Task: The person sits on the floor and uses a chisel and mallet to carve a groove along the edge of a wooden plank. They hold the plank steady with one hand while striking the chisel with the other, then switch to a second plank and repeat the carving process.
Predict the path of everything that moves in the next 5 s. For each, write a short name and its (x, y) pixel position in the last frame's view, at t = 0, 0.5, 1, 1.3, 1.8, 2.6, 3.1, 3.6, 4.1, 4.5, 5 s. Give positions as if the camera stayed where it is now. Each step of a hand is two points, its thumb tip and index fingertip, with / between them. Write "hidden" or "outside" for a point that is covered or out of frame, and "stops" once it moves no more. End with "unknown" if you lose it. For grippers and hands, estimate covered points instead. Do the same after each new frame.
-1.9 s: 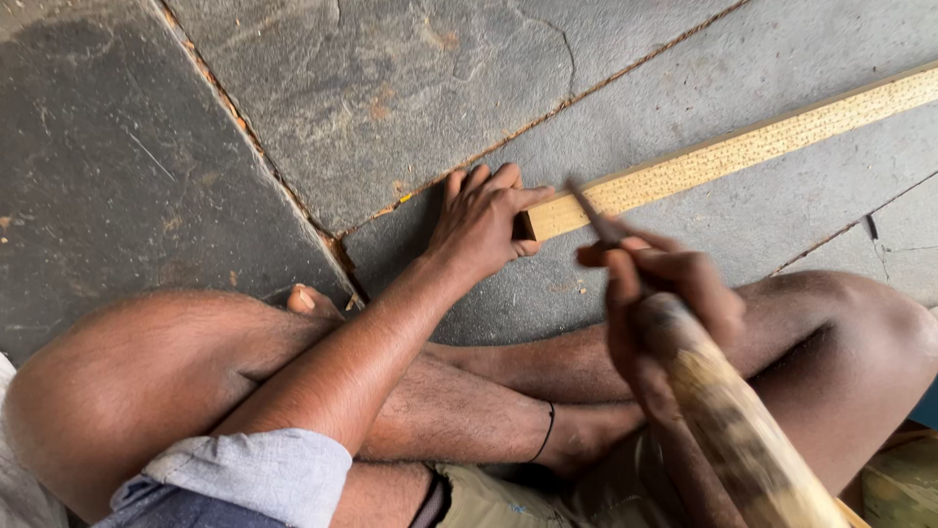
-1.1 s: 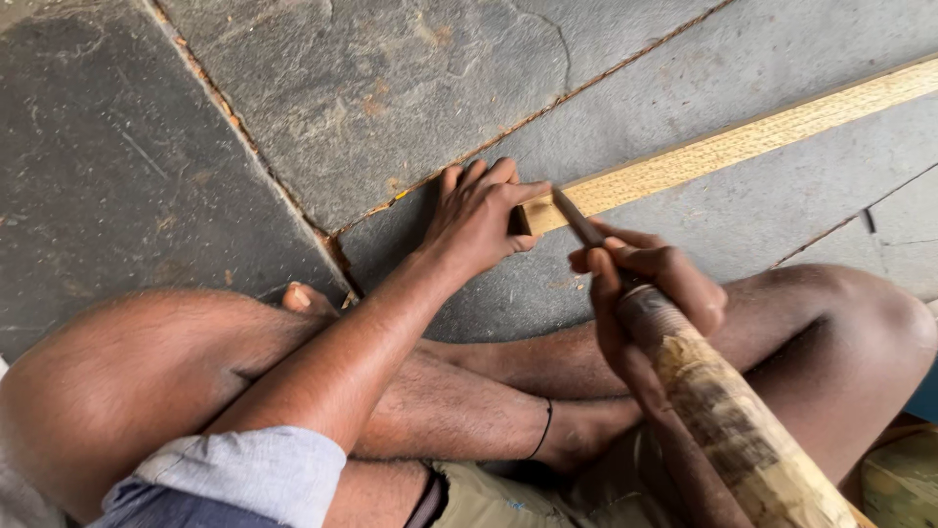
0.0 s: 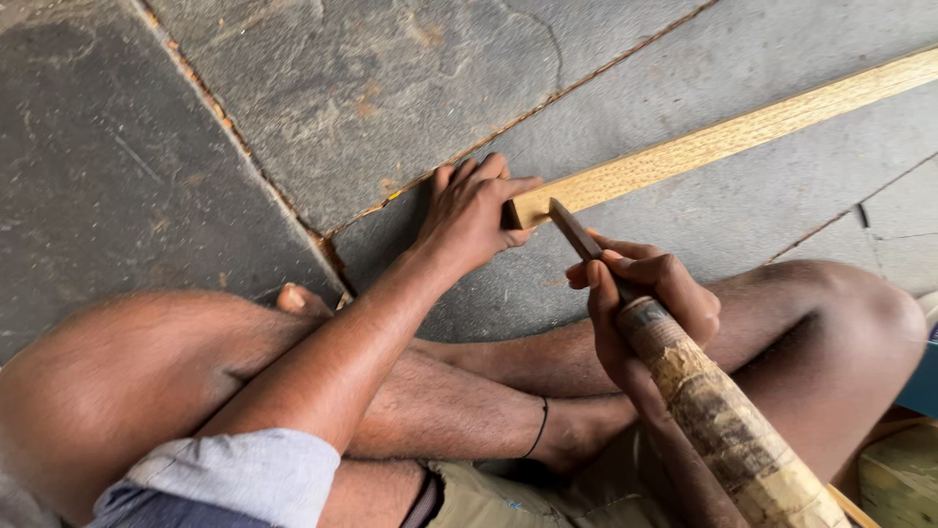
chisel with taped wooden handle: (654, 331) (682, 344) (723, 377) (693, 336) (719, 355) (691, 326) (663, 305) (710, 348) (670, 333) (661, 325) (689, 317)
right hand: (596, 257)/(616, 266) (628, 261)/(642, 268) (659, 266)/(673, 268) (632, 254)/(648, 259) (647, 245)/(663, 245) (642, 243)/(658, 245) (612, 238)/(630, 242) (643, 254)/(660, 253) (633, 254)/(652, 261) (619, 246)/(636, 259) (636, 246)/(653, 255)

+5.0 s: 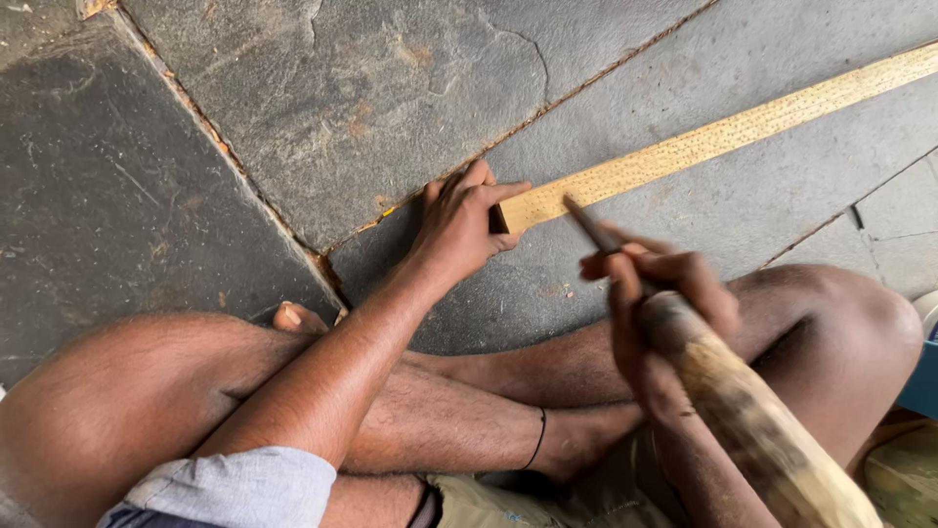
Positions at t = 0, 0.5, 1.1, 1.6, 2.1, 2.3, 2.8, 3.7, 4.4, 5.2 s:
chisel with taped wooden handle: (674, 326) (711, 357) (662, 311) (701, 325) (790, 321) (744, 336) (878, 412) (616, 351) (614, 336) (606, 313)
long thin wooden strip: (730, 133) (724, 135) (732, 135) (730, 134) (772, 126) (773, 127) (810, 142) (727, 132) (719, 132) (710, 128)
left hand: (520, 246)/(527, 188) (521, 245)/(526, 191) (519, 247)/(527, 191) (519, 246)/(526, 191) (512, 240)/(506, 207) (514, 242)/(506, 205) (585, 258)/(573, 133) (622, 162)/(623, 127) (629, 154)/(620, 150) (626, 146)/(619, 151)
right hand: (621, 258)/(638, 266) (641, 253)/(654, 256) (610, 240)/(629, 244) (642, 249)/(660, 250) (729, 254)/(769, 244) (691, 286)/(714, 279) (808, 268)/(809, 261) (577, 295)/(599, 302) (564, 272)/(585, 274) (560, 262)/(580, 263)

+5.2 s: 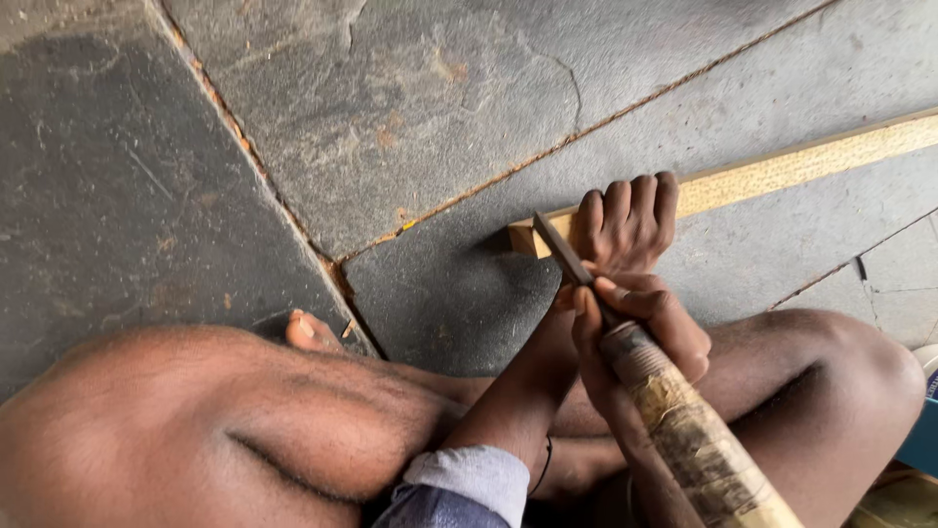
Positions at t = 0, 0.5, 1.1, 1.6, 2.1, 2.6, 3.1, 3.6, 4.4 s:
chisel with taped wooden handle: (636, 356) (667, 388) (645, 372) (689, 435) (653, 370) (651, 361) (689, 417) (644, 348) (651, 350)
left hand: (652, 180)/(644, 184) (642, 185)/(640, 193) (647, 185)/(642, 184) (649, 188)/(645, 178) (648, 181)/(645, 181) (648, 190)/(642, 179) (648, 195)/(641, 181) (645, 204)/(639, 195) (639, 199)/(637, 182)
right hand: (589, 299)/(610, 302) (603, 292)/(630, 300) (592, 301)/(613, 306) (625, 326)/(651, 333) (608, 309)/(629, 311) (606, 298)/(631, 306) (633, 296)/(650, 296) (607, 289)/(629, 290) (607, 284)/(626, 288)

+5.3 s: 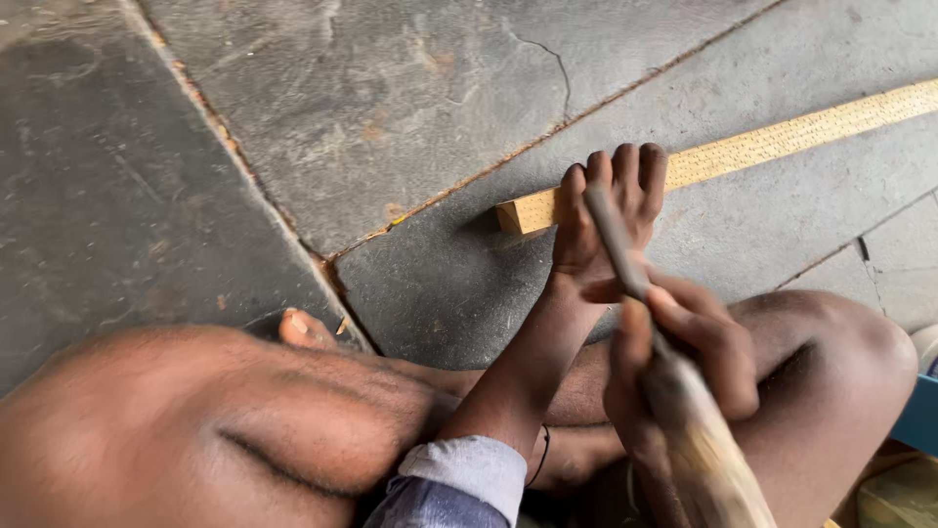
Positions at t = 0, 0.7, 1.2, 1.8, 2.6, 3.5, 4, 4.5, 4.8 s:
chisel with taped wooden handle: (677, 393) (827, 320) (834, 314) (715, 438) (480, 296) hidden hidden hidden (602, 137)
long thin wooden strip: (744, 150) (899, 309) (428, 524) outside outside hidden hidden hidden hidden
left hand: (633, 183)/(630, 166) (582, 267)/(560, 213) (89, 282)/outside outside outside outside outside outside (22, 2)/outside
right hand: (612, 288)/(642, 288) (839, 305)/(828, 285) (836, 323)/(833, 301) (661, 401)/(670, 396) (480, 321)/(495, 306) (482, 179)/(495, 174) (509, 122)/(521, 125) (514, 104)/(526, 109) (538, 128)/(548, 134)

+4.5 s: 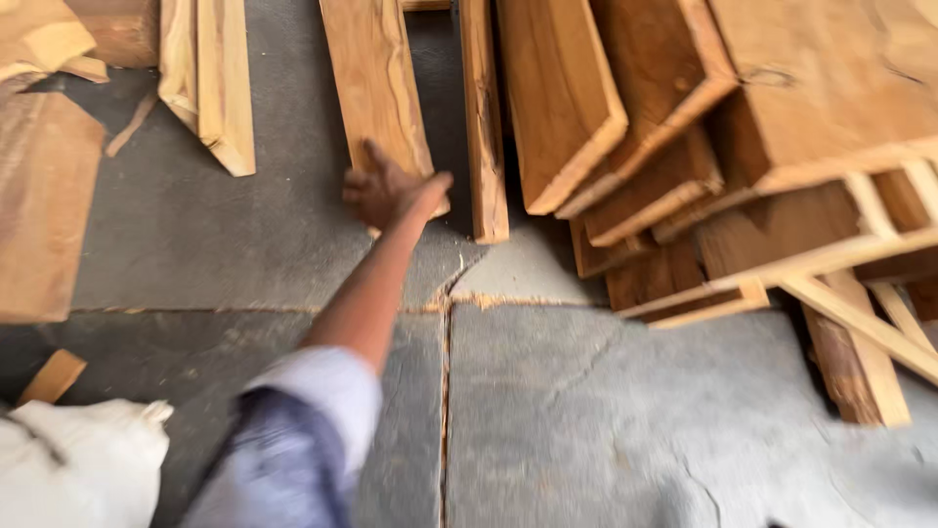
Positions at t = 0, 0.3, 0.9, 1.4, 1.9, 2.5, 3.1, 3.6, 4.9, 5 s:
wide rough-edged plank with knot holes: (374, 81) (353, 144) (475, 423) (477, 403) (544, 377) (534, 384) (563, 439) (610, 454) (520, 491) outside
left hand: (446, 179)/(355, 141) (478, 313)/(425, 293) outside outside outside/(641, 482) (643, 525)/(635, 484) outside outside/(626, 431) outside/(577, 508) outside
right hand: (669, 449)/(677, 457) (689, 486)/(695, 495) outside outside outside outside outside outside outside outside

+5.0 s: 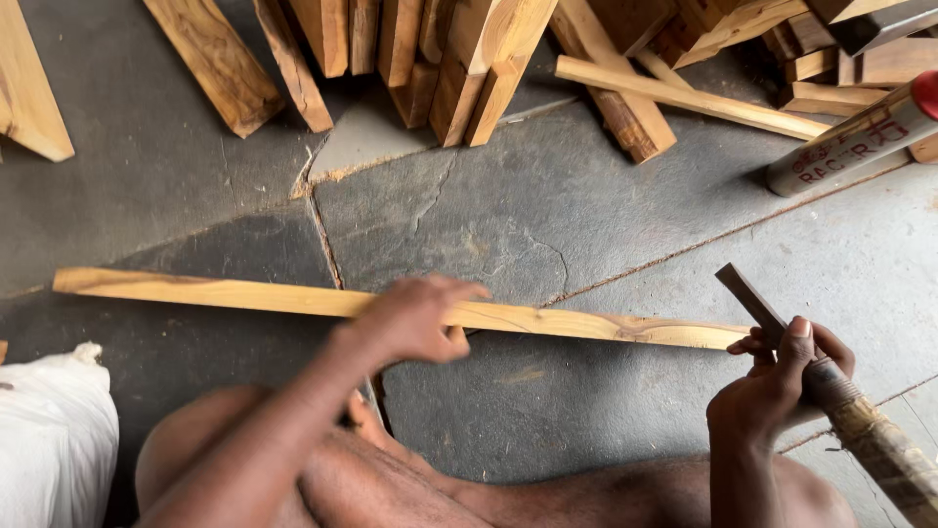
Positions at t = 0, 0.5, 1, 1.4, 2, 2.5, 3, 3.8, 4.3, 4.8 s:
chisel with taped wooden handle: (831, 386) (826, 376) (812, 413) (768, 435) (744, 432) (725, 424) (711, 411) (722, 426) (708, 434) (724, 444)
wide rough-edged plank with knot holes: (410, 309) (435, 280) (304, 290) (317, 288) (340, 299) (361, 307) (369, 309) (377, 310) (382, 303) (377, 309)
left hand: (459, 332)/(484, 280) (465, 311)/(475, 267) (386, 329)/(406, 268) (515, 348)/(506, 313) (520, 342)/(522, 305) (530, 354)/(531, 317) (541, 362)/(536, 330) (559, 364)/(563, 316) (552, 351)/(559, 318) (556, 358)/(564, 306)
right hand: (796, 326)/(799, 332) (793, 329)/(801, 332) (764, 340)/(777, 332) (713, 363)/(724, 355) (699, 370)/(714, 368) (681, 372)/(696, 368) (678, 361)/(690, 373) (677, 361)/(687, 375) (676, 370)/(681, 380) (681, 379)/(685, 376)

